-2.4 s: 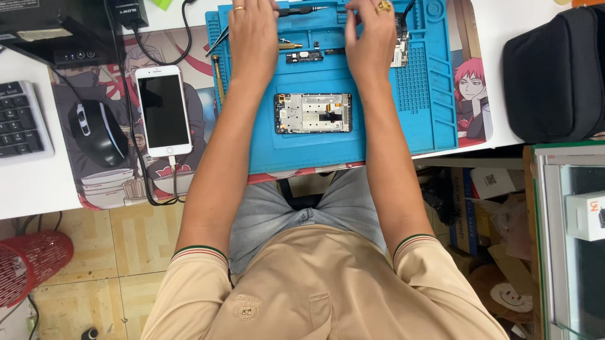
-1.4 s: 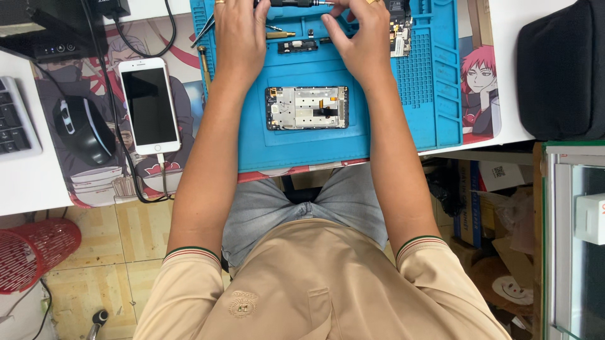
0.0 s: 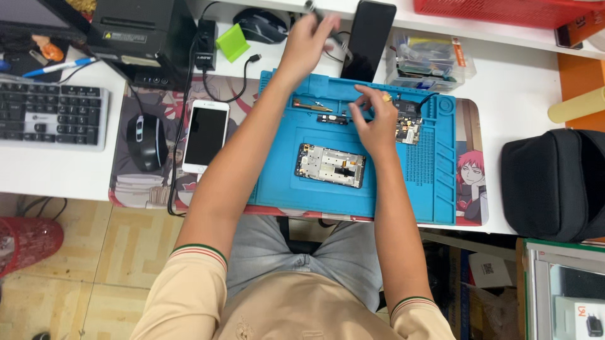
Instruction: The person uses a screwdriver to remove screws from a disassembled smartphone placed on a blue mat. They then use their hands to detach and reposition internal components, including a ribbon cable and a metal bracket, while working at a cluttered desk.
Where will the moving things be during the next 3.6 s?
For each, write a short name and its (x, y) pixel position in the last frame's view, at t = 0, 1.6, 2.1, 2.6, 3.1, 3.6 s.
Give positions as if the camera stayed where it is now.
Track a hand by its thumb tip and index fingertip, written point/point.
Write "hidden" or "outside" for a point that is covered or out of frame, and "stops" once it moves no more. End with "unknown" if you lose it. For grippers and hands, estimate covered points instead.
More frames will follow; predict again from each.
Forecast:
black precision screwdriver: (322, 23) hidden hidden hidden (306, 86) (316, 104)
left hand: (334, 17)/(341, 26) (329, 94)/(330, 82) unknown
right hand: (352, 101)/(354, 88) (347, 109)/(347, 111) unknown

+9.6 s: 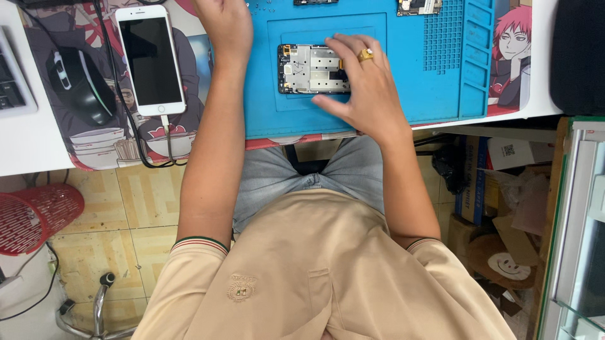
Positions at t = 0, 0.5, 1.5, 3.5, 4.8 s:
black precision screwdriver: hidden outside (315, 52) (239, 38) (249, 34)
disassembled smartphone chassis: (322, 69) (321, 63) (342, 81) stops
left hand: outside/(223, 4) outside (327, 54)/(333, 49) (252, 22)/(257, 23) (273, 26)/(276, 19)
right hand: (320, 93)/(326, 41) (321, 89)/(330, 17) (399, 54)/(405, 31) unknown

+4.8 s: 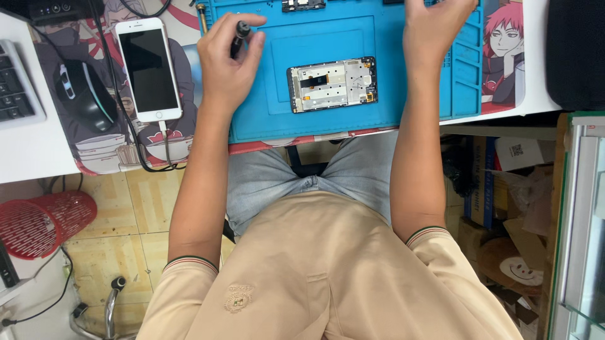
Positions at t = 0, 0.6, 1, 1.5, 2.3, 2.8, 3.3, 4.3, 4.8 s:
black precision screwdriver: (237, 41) (264, 53) (251, 53) (247, 51) (262, 52) (275, 59) (277, 63) (278, 68) (290, 64)
small circuit board with ribbon cable: (395, 2) (309, 56) (307, 53) (301, 61) (293, 86) (296, 91) stops
left hand: (260, 32)/(263, 25) (297, 51)/(299, 44) (288, 52)/(285, 37) (279, 45)/(278, 44) (289, 61)/(286, 57) (299, 69)/(293, 63) (299, 68)/(291, 64) (297, 86)/(286, 69) (296, 66)/(290, 70)
right hand: outside (325, 46)/(334, 40) (323, 46)/(337, 45) (320, 65)/(330, 62) (312, 85)/(311, 77) (306, 97)/(305, 99) (301, 100)/(301, 99) (306, 95)/(297, 96) (301, 100)/(293, 97)

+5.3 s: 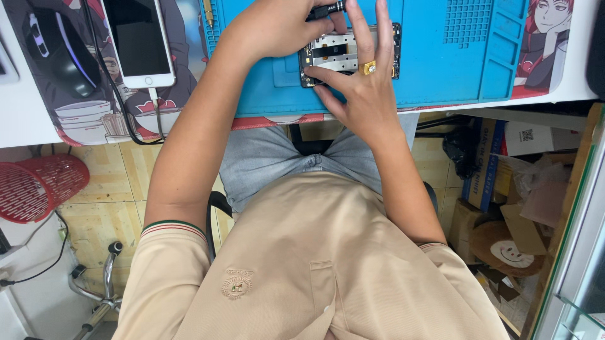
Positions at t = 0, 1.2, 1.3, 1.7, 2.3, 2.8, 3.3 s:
black precision screwdriver: (319, 12) (321, 50) (325, 48) (304, 12) (281, 18) (257, 25) (219, 18)
left hand: (333, 24)/(338, 22) (312, 34)/(335, 31) (318, 32)/(345, 29) (301, 14)/(327, 1) outside (263, 22)/(269, 15) (237, 21)/(225, 3)

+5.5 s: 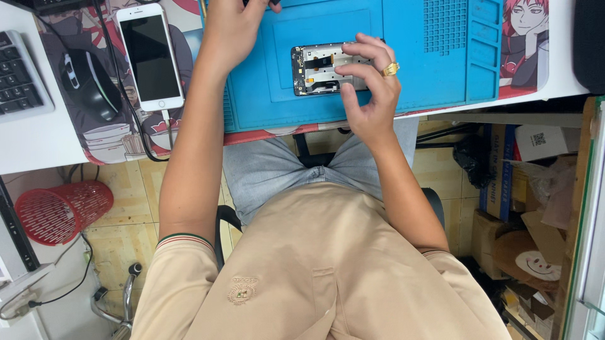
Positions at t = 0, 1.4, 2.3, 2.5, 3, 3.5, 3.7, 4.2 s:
black precision screwdriver: hidden (233, 69) (267, 78) (270, 72) (283, 73) (288, 73) (290, 72) (296, 72)
black speaker bracket: hidden (257, 45) (287, 67) (287, 66) (300, 71) stops
left hand: outside/(275, 8) (256, 68)/(261, 73) (298, 94)/(280, 64) (290, 92)/(279, 68) (297, 97)/(293, 65) stops
right hand: (346, 82)/(337, 72) (359, 4)/(375, 4) (292, 63)/(300, 74) (322, 41)/(325, 47) (349, 63)/(337, 53) (319, 84)/(324, 78) (306, 94)/(314, 81) (302, 97)/(304, 80)

